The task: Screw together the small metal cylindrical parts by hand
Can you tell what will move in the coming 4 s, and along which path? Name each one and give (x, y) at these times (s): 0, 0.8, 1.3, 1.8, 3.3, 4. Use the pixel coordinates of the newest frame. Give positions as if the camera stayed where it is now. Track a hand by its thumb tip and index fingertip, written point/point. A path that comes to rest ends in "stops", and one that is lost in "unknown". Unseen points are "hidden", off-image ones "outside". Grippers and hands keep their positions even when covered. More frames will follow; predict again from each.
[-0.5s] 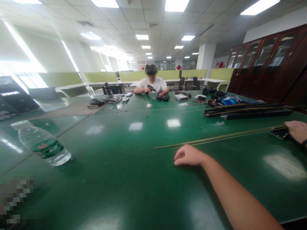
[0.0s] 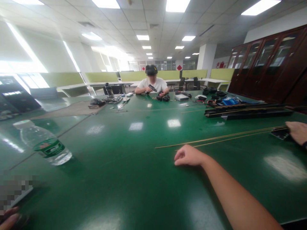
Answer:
right hand: (176, 166)/(175, 162) (172, 165)/(171, 159) (169, 167)/(168, 161) (168, 172)/(166, 164) (167, 163)/(165, 161) (168, 164)/(167, 160)

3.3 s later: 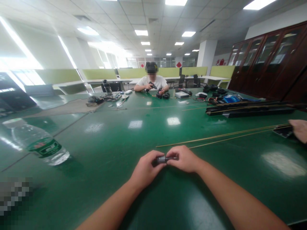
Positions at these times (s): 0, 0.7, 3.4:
right hand: (168, 163)/(166, 160) (170, 163)/(168, 159) (174, 161)/(175, 159)

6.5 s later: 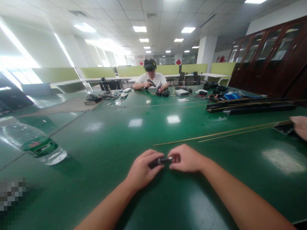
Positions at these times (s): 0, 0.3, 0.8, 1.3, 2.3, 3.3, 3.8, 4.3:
metal cylindrical part with shaft: (160, 161) (158, 160) (160, 159) (160, 159) (158, 158) (130, 143) hidden hidden
left hand: (161, 165)/(164, 157) (161, 165)/(162, 152) (161, 164)/(163, 156) (161, 164)/(161, 155) (159, 162)/(159, 155) (134, 146)/(131, 141) unknown
right hand: (171, 168)/(169, 163) (170, 167)/(168, 159) (169, 165)/(166, 156) (168, 163)/(166, 159) (170, 160)/(169, 158) (175, 157)/(175, 156) stops

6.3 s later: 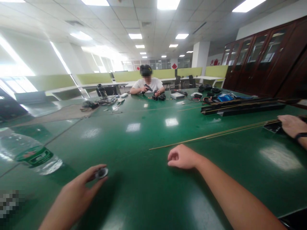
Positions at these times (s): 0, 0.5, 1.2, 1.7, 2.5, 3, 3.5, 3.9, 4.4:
metal cylindrical part with shaft: hidden (159, 163) (158, 158) (155, 162) (157, 163) (156, 162) (155, 161) (153, 160) (153, 159)
right hand: (169, 165)/(169, 162) (163, 173)/(165, 167) (162, 165)/(163, 165) (162, 165)/(162, 158) (163, 166)/(161, 162) (163, 165)/(163, 162) (165, 163)/(164, 161) (166, 161)/(166, 159) (168, 160)/(168, 158)

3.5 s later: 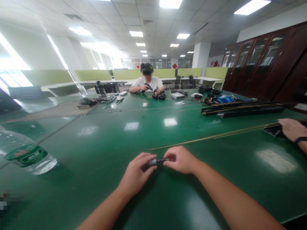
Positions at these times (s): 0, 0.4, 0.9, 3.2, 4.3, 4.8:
left hand: (154, 166)/(158, 158) (153, 165)/(157, 157) (152, 164)/(155, 156) (170, 164)/(171, 162) unknown
right hand: (165, 164)/(165, 162) (166, 163)/(166, 161) (168, 161)/(168, 159) (170, 166)/(172, 165) (171, 169)/(169, 163) (171, 170)/(169, 164)

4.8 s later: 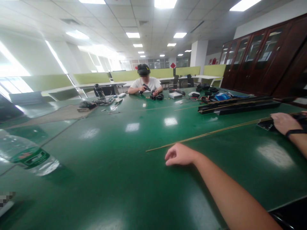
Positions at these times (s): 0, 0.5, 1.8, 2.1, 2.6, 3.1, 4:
metal cylindrical part with shaft: hidden hidden (149, 155) (151, 154) (154, 156) stops
right hand: (167, 167)/(165, 162) (166, 167)/(165, 161) (161, 164)/(161, 161) (162, 162)/(159, 152) (163, 160)/(159, 150) (162, 161)/(160, 157) (163, 159)/(163, 157)

